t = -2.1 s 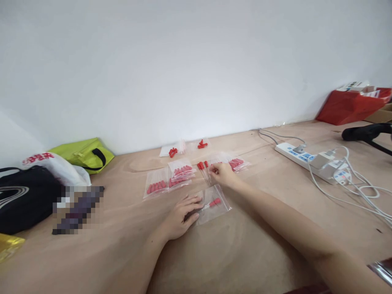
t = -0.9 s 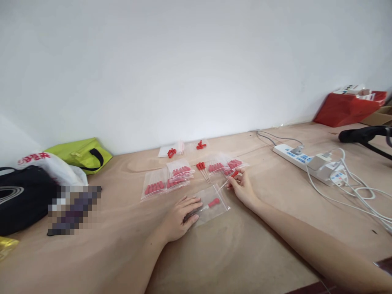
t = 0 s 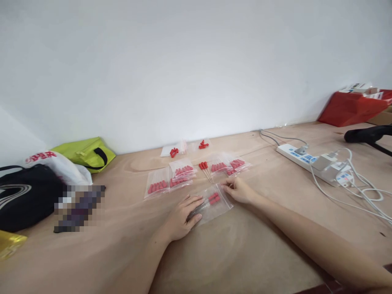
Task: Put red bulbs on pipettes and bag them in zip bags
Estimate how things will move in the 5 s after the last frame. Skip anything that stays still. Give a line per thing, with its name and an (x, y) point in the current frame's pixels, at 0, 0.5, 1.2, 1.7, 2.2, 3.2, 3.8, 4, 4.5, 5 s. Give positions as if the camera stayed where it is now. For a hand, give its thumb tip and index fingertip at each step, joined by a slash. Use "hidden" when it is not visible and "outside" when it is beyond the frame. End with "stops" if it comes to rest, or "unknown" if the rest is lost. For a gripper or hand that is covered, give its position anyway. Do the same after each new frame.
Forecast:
clear pipette with red bulb: (208, 171) (207, 170) (235, 178) (216, 191) hidden hidden hidden hidden hidden hidden
clear pipette with red bulb: (206, 171) (206, 171) (206, 171) (206, 171) (206, 171) (239, 177) (229, 182) (221, 188) hidden hidden
left hand: (200, 215)/(206, 201) (199, 217)/(201, 211) (200, 217)/(206, 206) (200, 217)/(204, 197) (200, 217)/(208, 202) (199, 217)/(206, 204) (200, 217)/(206, 205) (200, 216)/(207, 204) (200, 216)/(207, 201) (200, 217)/(208, 205)
right hand: (221, 187)/(219, 192) (204, 169)/(204, 167) (235, 172)/(240, 168) (219, 190)/(222, 186) (221, 181)/(219, 183) (237, 175)/(246, 165) (229, 179)/(231, 175) (222, 187)/(224, 183) (216, 195)/(216, 198) (203, 175)/(203, 171)

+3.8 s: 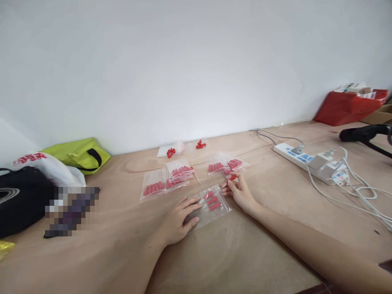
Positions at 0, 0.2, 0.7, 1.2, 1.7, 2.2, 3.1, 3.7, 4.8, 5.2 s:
clear pipette with red bulb: (227, 183) (219, 189) hidden hidden hidden hidden hidden hidden hidden hidden
clear pipette with red bulb: (196, 176) (196, 176) (196, 176) (196, 176) (221, 171) (232, 182) hidden hidden hidden hidden
clear zip bag of pipettes: (211, 204) (211, 203) (210, 204) (211, 204) (211, 204) (211, 202) (210, 203) (213, 210) (208, 192) (206, 186)
left hand: (198, 218)/(204, 206) (197, 218)/(204, 205) (197, 218)/(205, 203) (197, 219)/(205, 206) (197, 219)/(206, 208) (196, 217)/(205, 205) (197, 217)/(204, 200) (195, 215)/(209, 210) (210, 209)/(213, 198) (204, 202)/(204, 193)
right hand: (227, 180)/(229, 175) (220, 188)/(221, 184) (214, 196)/(214, 199) (200, 176)/(201, 172) (219, 170)/(225, 154) (231, 178)/(234, 172) (219, 197)/(221, 195) (228, 197)/(218, 192) (215, 204)/(211, 201) (217, 197)/(214, 195)

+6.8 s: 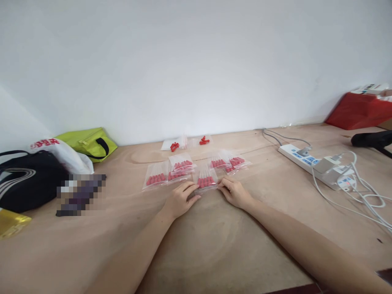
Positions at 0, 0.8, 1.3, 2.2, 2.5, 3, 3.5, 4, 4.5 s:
clear zip bag of pipettes: (206, 179) (207, 179) (206, 177) (207, 179) (207, 179) (207, 170) (201, 163) stops
clear zip bag of pipettes: (218, 161) (218, 161) (218, 161) (218, 161) (218, 161) (227, 161) (225, 187) (219, 176) (220, 175)
left hand: (200, 195)/(201, 187) (196, 190)/(197, 192) (198, 191)/(199, 192) (196, 191)/(197, 194) (200, 191)/(205, 185) (204, 181)/(213, 176) (209, 187)/(214, 183) (210, 191)/(215, 187) (209, 188)/(211, 189)
right hand: (221, 188)/(221, 192) (220, 187)/(218, 191) (204, 189)/(203, 190) (219, 185)/(221, 187) (220, 180)/(223, 177) (238, 163)/(235, 162) (239, 197)/(235, 199) (227, 195)/(224, 187) (232, 190)/(228, 190)

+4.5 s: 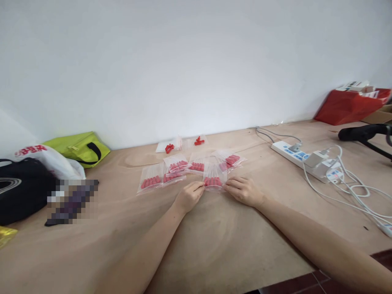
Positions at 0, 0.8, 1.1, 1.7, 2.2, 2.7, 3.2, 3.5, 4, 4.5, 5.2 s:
clear zip bag of pipettes: (196, 164) (196, 164) (196, 164) (196, 164) (197, 164) hidden hidden hidden (204, 158) stops
clear zip bag of pipettes: (214, 175) (214, 174) (213, 171) (213, 173) (228, 159) (205, 162) (206, 161) (206, 161) (198, 168) stops
clear zip bag of pipettes: (232, 159) (232, 159) (232, 159) (232, 159) (232, 159) (232, 158) (231, 158) (228, 163) (212, 173) (206, 174) (205, 173)
left hand: (204, 189)/(207, 189) (204, 188)/(207, 188) (204, 187)/(206, 189) (203, 189)/(206, 191) (205, 182)/(200, 168) (200, 179)/(200, 172) (205, 172)/(206, 166) (206, 171)/(204, 161) (204, 185)/(208, 183) (197, 187)/(201, 187) (198, 186)/(201, 185)
right hand: (227, 189)/(223, 189) (223, 187)/(219, 187) (208, 187)/(208, 190) (227, 185)/(225, 187) (243, 165)/(243, 168) (220, 163)/(220, 164) (240, 158)/(238, 158) (240, 161)/(238, 161) (220, 182)/(214, 182) (221, 181)/(216, 182) (203, 185)/(202, 185)

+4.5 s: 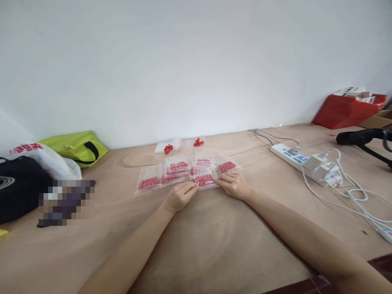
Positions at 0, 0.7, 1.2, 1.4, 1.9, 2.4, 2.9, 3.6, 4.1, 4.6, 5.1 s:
clear zip bag of pipettes: (205, 176) (204, 174) (204, 175) (204, 175) (218, 162) (217, 162) (220, 161) stops
clear zip bag of pipettes: (227, 165) (227, 165) (227, 165) (227, 165) (227, 165) (227, 165) (247, 157) (204, 172) stops
left hand: (196, 189)/(200, 189) (197, 188)/(200, 187) (195, 188)/(199, 189) (195, 187)/(196, 189) (194, 185)/(197, 178) (196, 184)/(197, 178) (195, 184)/(197, 176) (200, 188)/(205, 185) (196, 187)/(200, 184) stops
right hand: (220, 183)/(216, 183) (202, 187)/(201, 187) (215, 182)/(217, 184) (214, 184)/(221, 185) (231, 165)/(228, 166) (235, 164)/(237, 162) (260, 155)/(257, 159) (213, 177)/(219, 169) (219, 182)/(213, 182) (219, 180)/(217, 183) (203, 184)/(202, 186)

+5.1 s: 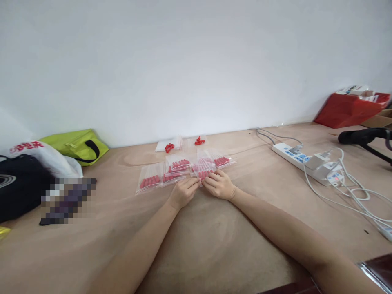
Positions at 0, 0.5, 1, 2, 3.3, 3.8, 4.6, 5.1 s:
clear zip bag of pipettes: (205, 170) (206, 172) (208, 173) hidden (244, 156) stops
left hand: (198, 185)/(203, 184) (198, 186)/(201, 187) (198, 186)/(202, 187) (178, 165)/(180, 165) (199, 176)/(204, 174) (196, 180)/(201, 179) (195, 180)/(198, 180) (195, 179)/(197, 180)
right hand: (204, 183)/(203, 185) (217, 178)/(215, 179) (218, 181)/(213, 178) (206, 175)/(204, 163) (216, 172)/(214, 175) (219, 174)/(218, 176) (200, 179)/(200, 181) (209, 175)/(208, 176)

